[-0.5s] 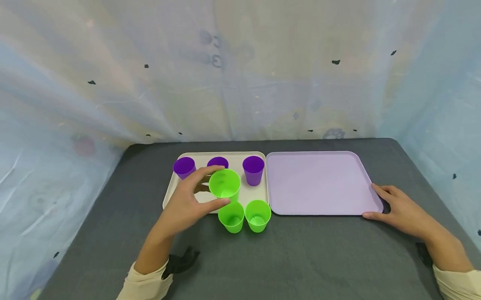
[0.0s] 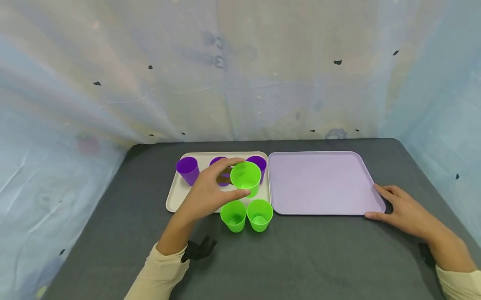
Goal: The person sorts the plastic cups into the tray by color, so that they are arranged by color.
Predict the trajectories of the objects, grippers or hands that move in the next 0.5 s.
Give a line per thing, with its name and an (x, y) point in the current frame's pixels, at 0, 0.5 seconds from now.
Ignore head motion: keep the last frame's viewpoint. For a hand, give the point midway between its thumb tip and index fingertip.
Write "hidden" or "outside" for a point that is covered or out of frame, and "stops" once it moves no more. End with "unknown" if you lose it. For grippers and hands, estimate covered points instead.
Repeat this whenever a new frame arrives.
green plastic cup: (246, 178) (267, 166)
left hand: (244, 177) (266, 165)

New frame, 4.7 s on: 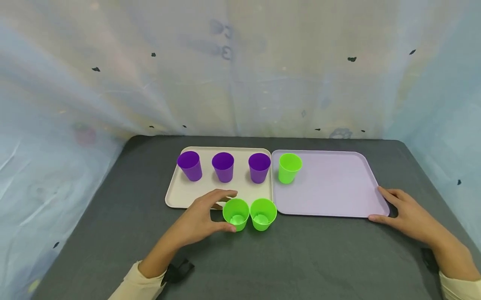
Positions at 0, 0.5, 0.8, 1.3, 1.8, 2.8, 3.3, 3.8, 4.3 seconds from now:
green plastic cup: (236, 214) (237, 214) (237, 214) (236, 213) (234, 213) (227, 206) (223, 202) (221, 201) (223, 197)
left hand: (234, 213) (236, 214) (236, 214) (236, 214) (235, 213) (227, 206) (223, 202) (220, 198) (223, 195)

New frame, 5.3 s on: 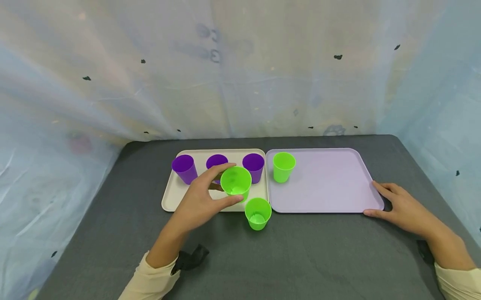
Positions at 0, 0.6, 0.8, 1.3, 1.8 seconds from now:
green plastic cup: (236, 183) (268, 178) (277, 175) (295, 171) (306, 165)
left hand: (237, 183) (267, 177) (277, 176) (296, 168) (308, 162)

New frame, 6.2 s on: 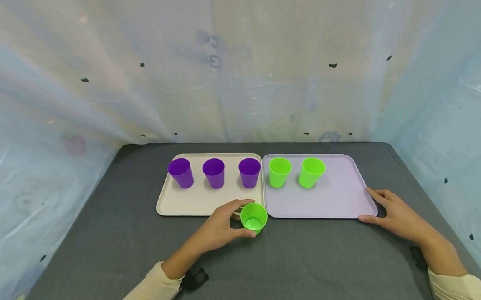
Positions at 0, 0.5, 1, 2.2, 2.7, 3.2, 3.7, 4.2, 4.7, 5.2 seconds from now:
green plastic cup: (254, 218) (254, 218) (254, 217) (244, 206) (236, 200) (246, 198) (271, 195) (291, 195) (307, 191) (324, 177)
left hand: (252, 219) (252, 218) (252, 217) (244, 207) (235, 201) (245, 199) (269, 196) (291, 196) (307, 192) (325, 178)

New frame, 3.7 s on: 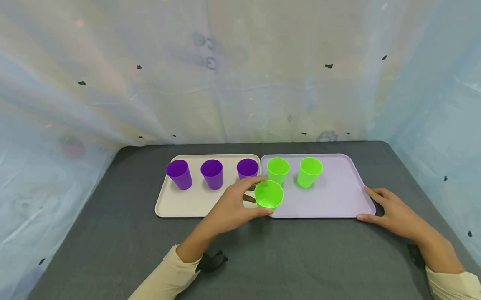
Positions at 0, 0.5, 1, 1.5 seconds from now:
green plastic cup: (268, 195) (289, 195) (304, 190) (321, 176)
left hand: (267, 196) (289, 196) (305, 191) (322, 177)

